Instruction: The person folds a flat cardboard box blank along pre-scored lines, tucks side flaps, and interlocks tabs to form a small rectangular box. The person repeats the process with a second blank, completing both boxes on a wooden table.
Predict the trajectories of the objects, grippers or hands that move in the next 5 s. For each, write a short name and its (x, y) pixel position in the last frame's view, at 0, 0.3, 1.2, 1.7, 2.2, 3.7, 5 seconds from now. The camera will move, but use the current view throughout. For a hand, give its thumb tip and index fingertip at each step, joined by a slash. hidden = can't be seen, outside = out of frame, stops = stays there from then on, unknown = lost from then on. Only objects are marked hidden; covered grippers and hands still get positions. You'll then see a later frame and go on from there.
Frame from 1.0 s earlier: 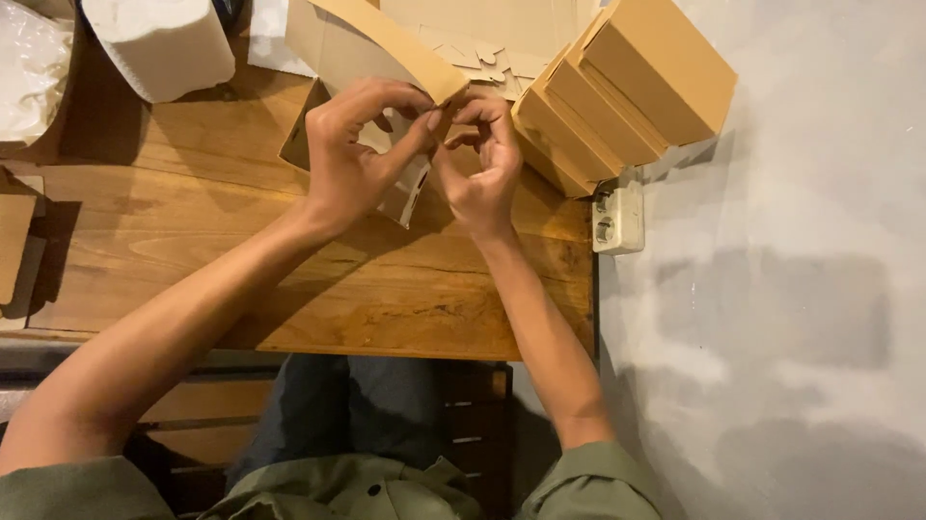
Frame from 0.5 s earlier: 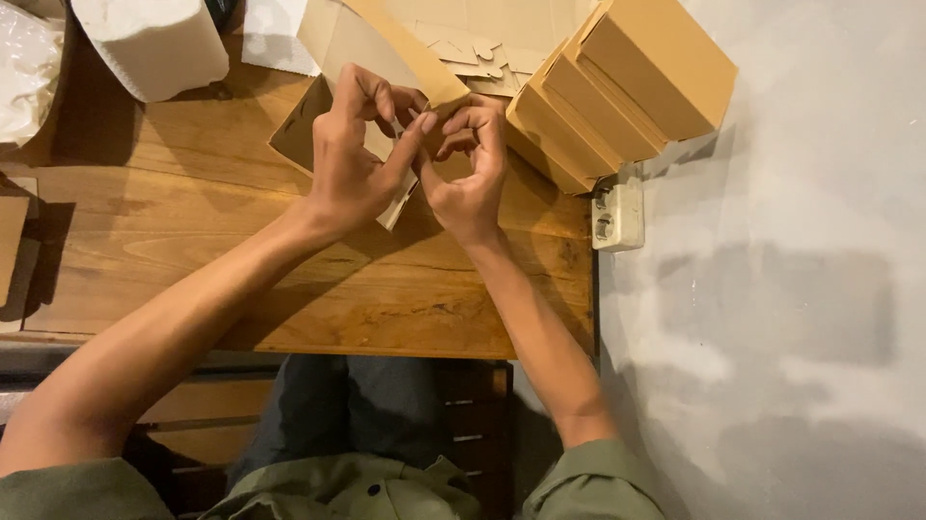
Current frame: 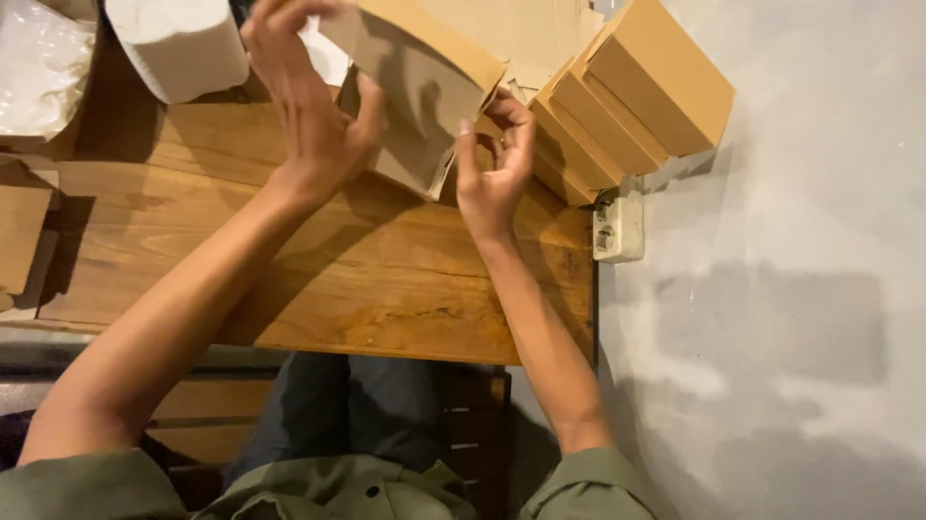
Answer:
brown cardboard box blank: (420, 94) (412, 85) (446, 118) (442, 113) (443, 112) (446, 110) (435, 101)
left hand: (369, 73)/(332, 23) (349, 35)/outside (419, 132)/(419, 121) (429, 118)/(424, 117) (429, 115)/(427, 111) (433, 117)/(433, 111) (384, 49)/(389, 53)
right hand: (459, 124)/(488, 103) (480, 118)/(497, 98) (471, 122)/(469, 138) (456, 129)/(461, 119) (447, 131)/(447, 129) (447, 130)/(452, 133) (483, 133)/(484, 113)

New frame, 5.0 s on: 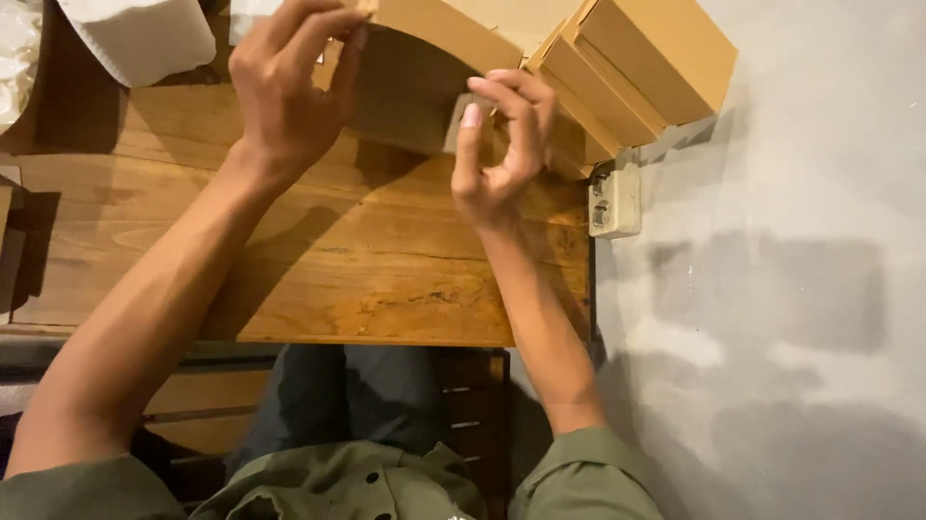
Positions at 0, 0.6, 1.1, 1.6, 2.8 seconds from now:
brown cardboard box blank: (417, 75) (405, 83) (398, 94) (399, 94) (392, 141)
left hand: (359, 18)/(363, 23) (333, 6)/(329, 20) (334, 13)/(325, 26) (338, 10)/(334, 17) (362, 147)/(319, 78)
right hand: (469, 109)/(470, 86) (456, 92)/(495, 43) (456, 98)/(482, 49) (466, 87)/(490, 43) (463, 81)/(481, 35)

